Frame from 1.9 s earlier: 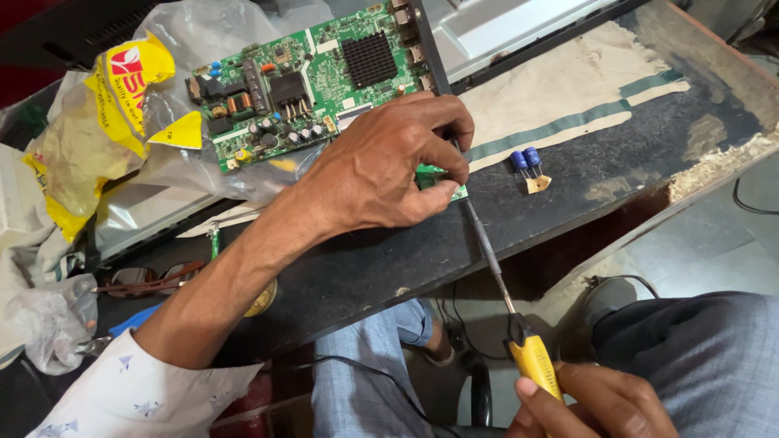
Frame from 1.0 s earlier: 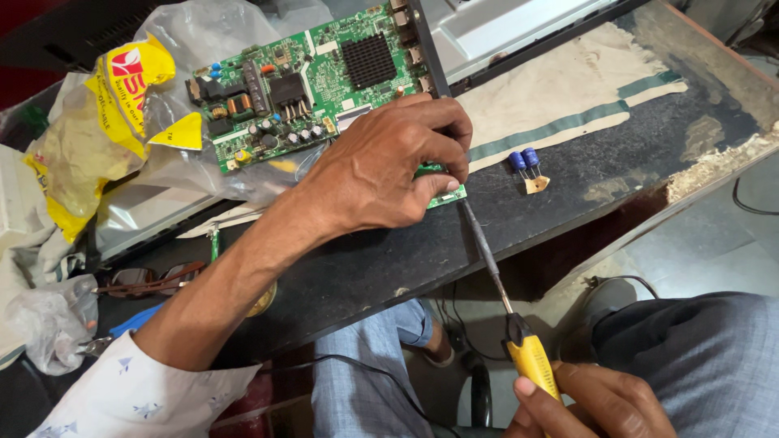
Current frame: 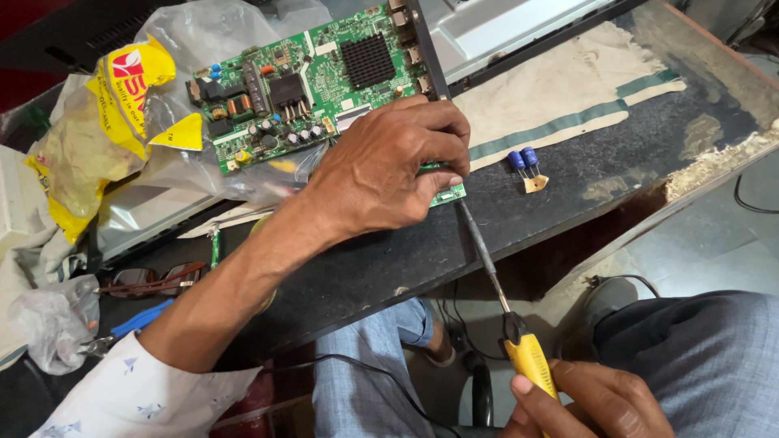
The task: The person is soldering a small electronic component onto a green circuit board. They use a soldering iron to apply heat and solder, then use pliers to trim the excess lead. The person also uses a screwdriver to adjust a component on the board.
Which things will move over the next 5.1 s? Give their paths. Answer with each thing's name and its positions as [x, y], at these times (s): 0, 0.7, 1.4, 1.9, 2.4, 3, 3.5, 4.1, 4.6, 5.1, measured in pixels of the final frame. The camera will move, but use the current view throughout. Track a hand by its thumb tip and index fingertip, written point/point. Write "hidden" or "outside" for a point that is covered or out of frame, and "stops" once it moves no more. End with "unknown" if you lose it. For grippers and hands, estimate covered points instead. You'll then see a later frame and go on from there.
yellow soldering iron: [519, 338] [523, 341] [525, 342] [537, 350] [661, 366] [652, 392] [620, 391] [572, 390] [364, 346] outside
left hand: [449, 185]/[455, 180] [453, 187]/[459, 180] [453, 187]/[459, 179] [467, 190]/[462, 180] [493, 292]/[505, 232] [487, 331]/[481, 276] [394, 340]/[392, 330] outside/[33, 431] outside outside
right hand: [522, 388]/[521, 383] [527, 390]/[525, 385] [530, 390]/[527, 388] [546, 402]/[547, 397] [668, 430]/[691, 421] outside unknown

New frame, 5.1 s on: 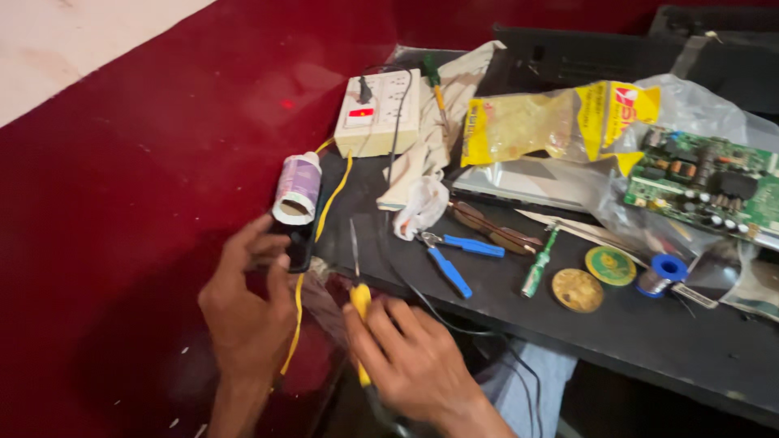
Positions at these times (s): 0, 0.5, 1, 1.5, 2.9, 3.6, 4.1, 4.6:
yellow soldering iron: [360, 292] [327, 233] [324, 232] hidden [352, 189] stops
small clear plastic bag of components: [421, 208] [421, 208] [421, 208] [416, 208] [416, 207] [418, 211] [408, 211] [403, 215]
left hand: [283, 261]/[265, 221] [320, 320]/[310, 249] [322, 324]/[309, 248] [354, 231]/[354, 217] [385, 221]/[407, 197] [394, 218]/[404, 201] [386, 219]/[402, 199] [380, 225]/[393, 204]
right hand: [362, 349]/[354, 306] [334, 281]/[321, 233] [349, 282]/[327, 230] [422, 190]/[422, 183] [428, 220]/[418, 202] [437, 223]/[438, 210] [422, 221]/[412, 212] [411, 235]/[405, 229]

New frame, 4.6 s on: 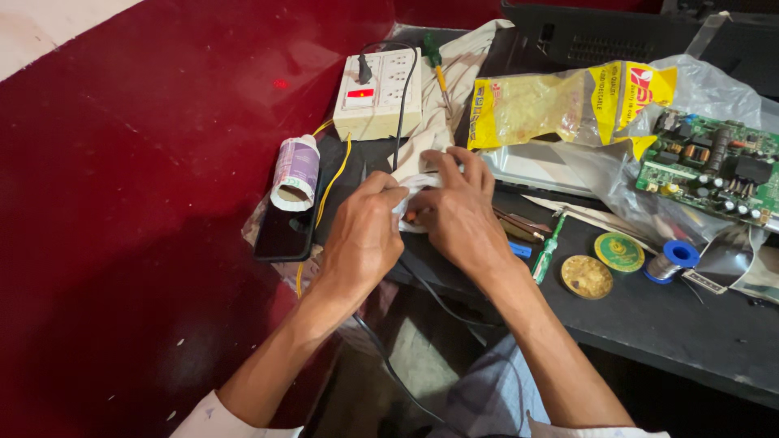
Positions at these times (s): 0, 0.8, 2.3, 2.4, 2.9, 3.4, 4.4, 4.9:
blue-handled cutting pliers: [516, 249] [516, 249] [486, 267] [501, 259] [510, 211] [628, 242] [688, 350] [630, 335]
small clear plastic bag of components: [415, 201] [421, 206] [479, 212] stops
orange capacitor: hidden hidden [493, 255] [490, 261] [480, 240] [508, 254] [581, 305] [573, 307]
left hand: [393, 212]/[407, 190] [393, 221]/[408, 196] [498, 236]/[500, 215] [499, 238]/[503, 216] [476, 219]/[491, 190] [506, 232]/[520, 208] [584, 284]/[584, 255] [575, 283]/[569, 265]
right hand: [423, 222]/[416, 216] [428, 220]/[420, 207] [487, 300]/[494, 264] [494, 295]/[488, 261] [531, 233]/[521, 195] [645, 256]/[631, 211] [675, 361]/[716, 313] [640, 382]/[649, 301]

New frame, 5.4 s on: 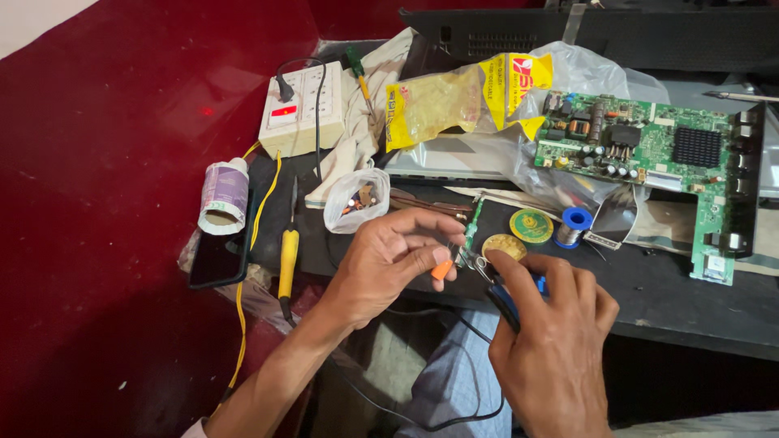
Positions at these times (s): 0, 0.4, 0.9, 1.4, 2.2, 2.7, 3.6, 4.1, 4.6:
blue-handled cutting pliers: [502, 287] [497, 287] [498, 287] [484, 290] [464, 289] [447, 281] [385, 236] [388, 252] [388, 252]
orange capacitor: [442, 269] [444, 272] [445, 275] [433, 283] [411, 280] [393, 273] [340, 235] [413, 237] [429, 241]
left hand: [446, 254]/[458, 233] [452, 261]/[464, 245] [456, 263]/[469, 250] [453, 260]/[457, 257] [435, 258]/[439, 258] [413, 253]/[418, 252] [345, 209]/[350, 206] [381, 221]/[387, 216] [391, 230]/[397, 226]
right hand: [508, 322]/[494, 251] [504, 321]/[490, 254] [504, 314]/[492, 256] [488, 323]/[476, 260] [475, 313]/[458, 262] [449, 307]/[439, 248] [357, 257]/[366, 217] [396, 234]/[401, 212] [411, 240]/[419, 218]

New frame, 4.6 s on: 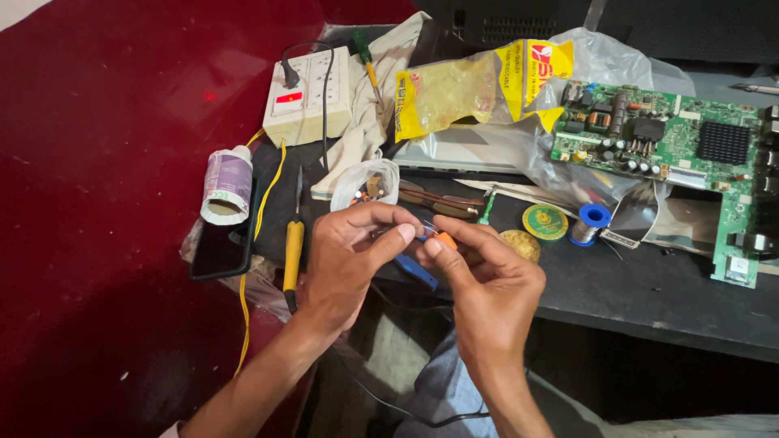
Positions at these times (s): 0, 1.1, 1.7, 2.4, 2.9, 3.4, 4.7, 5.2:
yellow soldering iron: [296, 226] [296, 226] [269, 239] outside outside outside outside outside
orange capacitor: [446, 242] [439, 225] stops
short thin wire lead: [421, 235] [276, 217] [227, 227] hidden hidden hidden hidden hidden
left hand: [409, 232]/[415, 227] [266, 219]/[267, 215] [210, 229]/[202, 221] [488, 249]/[493, 239] [545, 247]/[547, 241] [537, 245]/[545, 239] [553, 245]/[556, 239] [570, 251]/[577, 243]
right hand: [430, 243]/[438, 219] [346, 283]/[318, 240] [287, 297]/[261, 253] [743, 403]/[764, 391] outside outside outside outside

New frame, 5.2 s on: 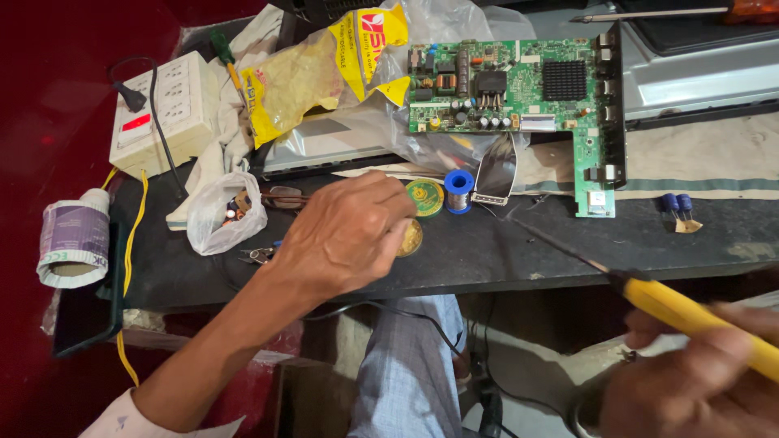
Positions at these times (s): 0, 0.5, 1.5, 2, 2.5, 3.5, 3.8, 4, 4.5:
yellow soldering iron: [635, 290] [717, 286] outside outside outside outside outside outside outside
short thin wire lead: hidden [560, 264] [691, 316] [703, 307] [707, 287] [670, 210] stops
left hand: [400, 227]/[403, 218] [544, 267]/[545, 255] [674, 315]/[673, 306] [686, 307]/[692, 298] [681, 276]/[688, 273] [653, 210]/[661, 204] stops
right hand: [729, 346]/[708, 319] [720, 356]/[746, 338] [680, 326]/outside [699, 320]/outside [713, 315]/outside outside outside outside outside

